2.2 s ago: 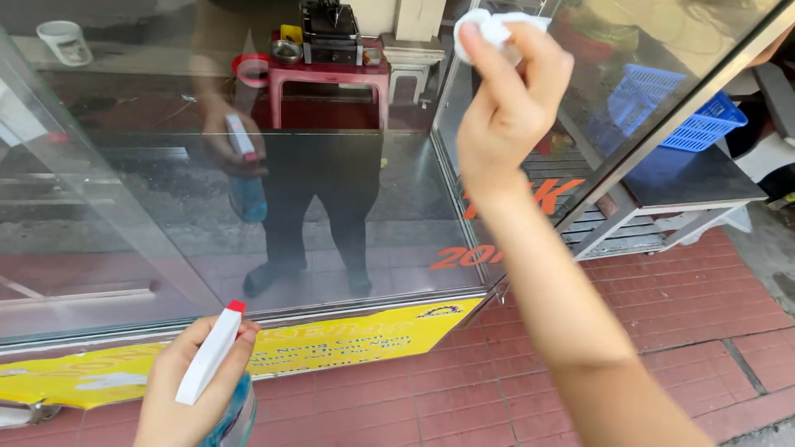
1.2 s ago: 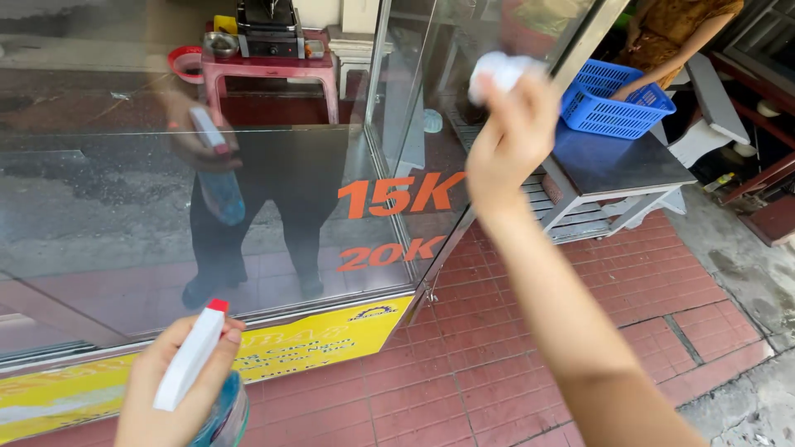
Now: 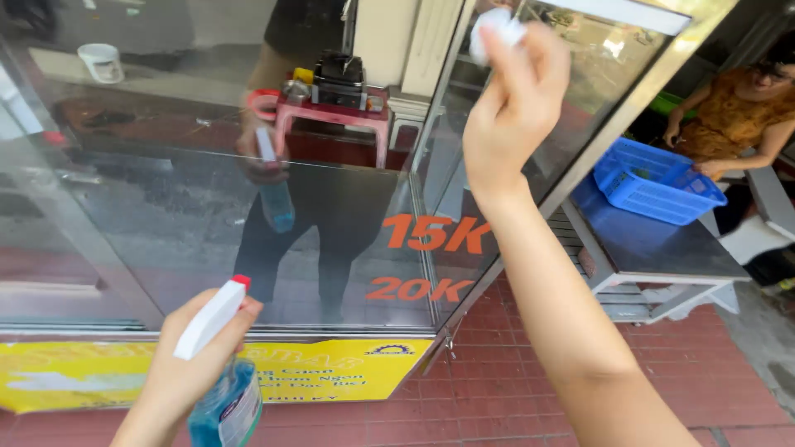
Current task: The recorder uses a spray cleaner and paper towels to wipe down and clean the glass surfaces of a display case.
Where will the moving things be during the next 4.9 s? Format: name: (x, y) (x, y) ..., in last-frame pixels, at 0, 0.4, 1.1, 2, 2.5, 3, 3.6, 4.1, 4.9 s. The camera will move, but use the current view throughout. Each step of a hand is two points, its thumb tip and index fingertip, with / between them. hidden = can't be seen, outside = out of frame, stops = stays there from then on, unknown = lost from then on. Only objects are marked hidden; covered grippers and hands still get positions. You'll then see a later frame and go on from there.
spray bottle of blue cleaner: (224, 370) (174, 375) (116, 407) outside outside outside outside outside (92, 359)
crumpled white paper towel: (494, 34) (384, 185) (360, 22) (179, 232) (150, 258) (47, 227) (40, 171) (218, 283) (410, 404)
left hand: (255, 316)/(258, 317) (197, 314)/(200, 312) (150, 343)/(152, 337) outside outside outside outside outside (122, 331)/(116, 318)
right hand: (482, 83)/(475, 62) (378, 193)/(377, 192) (355, 75)/(334, 40) (178, 245)/(163, 236) (156, 270)/(136, 260) (49, 242)/(36, 233) (43, 195)/(16, 183) (320, 411)/(318, 400) (402, 393)/(413, 389)

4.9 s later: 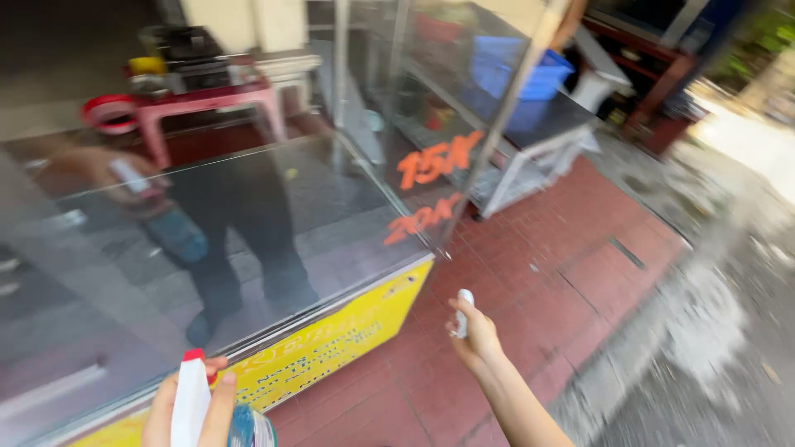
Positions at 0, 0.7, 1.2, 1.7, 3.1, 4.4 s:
spray bottle of blue cleaner: (217, 416) (213, 427) (191, 409) (186, 408) outside (239, 387)
crumpled white paper towel: (463, 312) hidden hidden (444, 165) (337, 226) outside
sliding glass door with orange 15K 20K lettering: (298, 168) hidden hidden (276, 154) (12, 236) outside
left hand: (228, 379)/(212, 373) (206, 380)/(181, 374) (197, 371)/(174, 367) (185, 372)/(161, 366) outside (218, 370)/(194, 382)

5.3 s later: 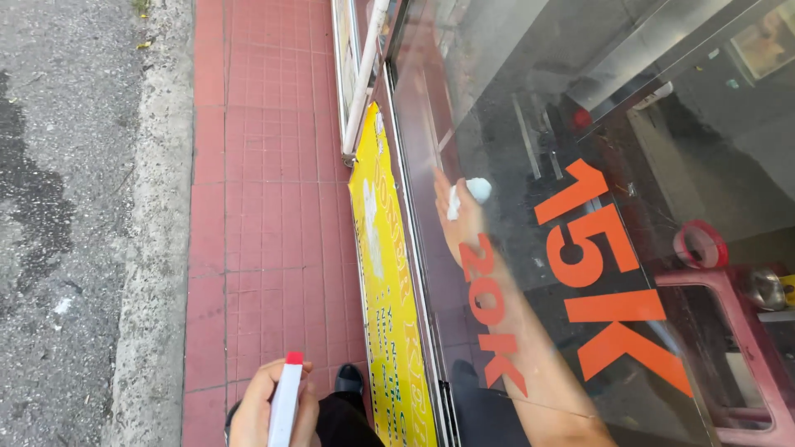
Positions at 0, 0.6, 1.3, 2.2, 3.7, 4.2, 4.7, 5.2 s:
spray bottle of blue cleaner: (286, 404) (370, 339) (418, 239) (426, 238) (355, 273) outside outside outside
crumpled white paper towel: (467, 195) (475, 221) (475, 165) (507, 231) outside outside outside outside
left hand: (307, 382)/(300, 366) (395, 333)/(384, 315) (461, 201)/(433, 186) (466, 209)/(439, 188) (375, 285)/(376, 261) outside outside outside
right hand: (463, 183)/(439, 174) (464, 212)/(442, 206) (470, 146)/(438, 140) (497, 216)/(465, 196) outside/(559, 432) outside outside outside

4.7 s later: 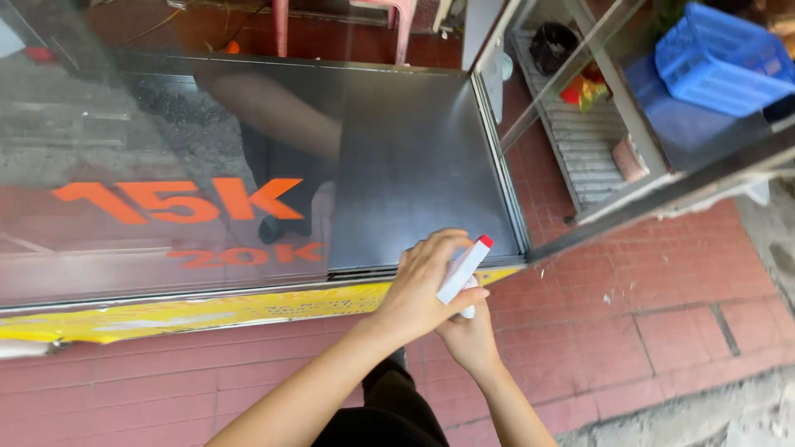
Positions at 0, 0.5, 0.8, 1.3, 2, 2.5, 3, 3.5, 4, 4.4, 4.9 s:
spray bottle of blue cleaner: (462, 273) (460, 193) (439, 181) (402, 255) stops
crumpled white paper towel: (467, 302) (469, 202) (448, 206) (184, 247) (152, 285) (172, 285) (229, 296) (234, 270) (226, 283) (208, 293) (202, 303)
left hand: (483, 292)/(463, 240) (439, 290)/(412, 264) (406, 307)/(391, 290) (286, 274)/(276, 264) (242, 319)/(213, 334) (243, 329)/(212, 324) (270, 309)/(265, 277) (302, 303)/(263, 315) (286, 330)/(234, 323) (298, 332)/(231, 329) (296, 339)/(229, 332)
right hand: (428, 305)/(443, 277) (447, 199)/(464, 183) (429, 201)/(438, 191) (156, 238)/(136, 249) (118, 288)/(86, 300) (142, 284)/(106, 297) (231, 292)/(170, 283) (222, 261)/(193, 270) (227, 291)/(185, 280) (207, 303)/(183, 299) (202, 304)/(196, 298)

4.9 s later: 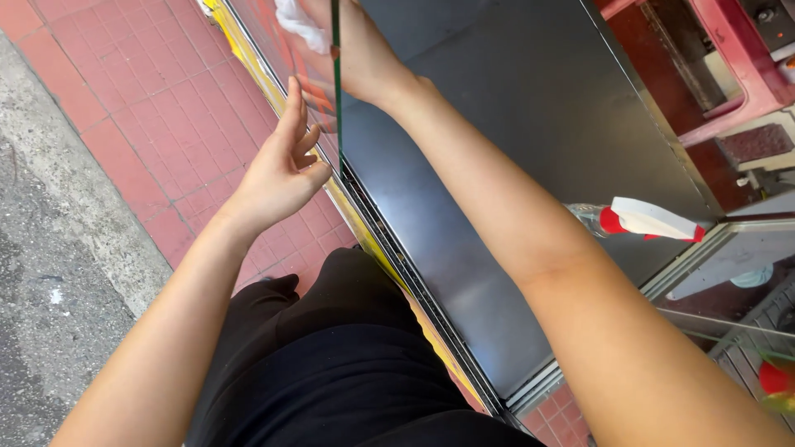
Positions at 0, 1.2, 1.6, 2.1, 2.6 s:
crumpled white paper towel: (301, 22) (420, 211) (430, 243) (430, 246) (459, 248)
left hand: (324, 166)/(286, 77) (297, 307)/(299, 278) (304, 330)/(304, 304) (317, 322)/(319, 300) (364, 298)/(373, 279)
right hand: (300, 21)/(303, 12) (419, 213)/(424, 200) (436, 239)/(426, 233) (436, 245)/(432, 236) (464, 244)/(470, 239)

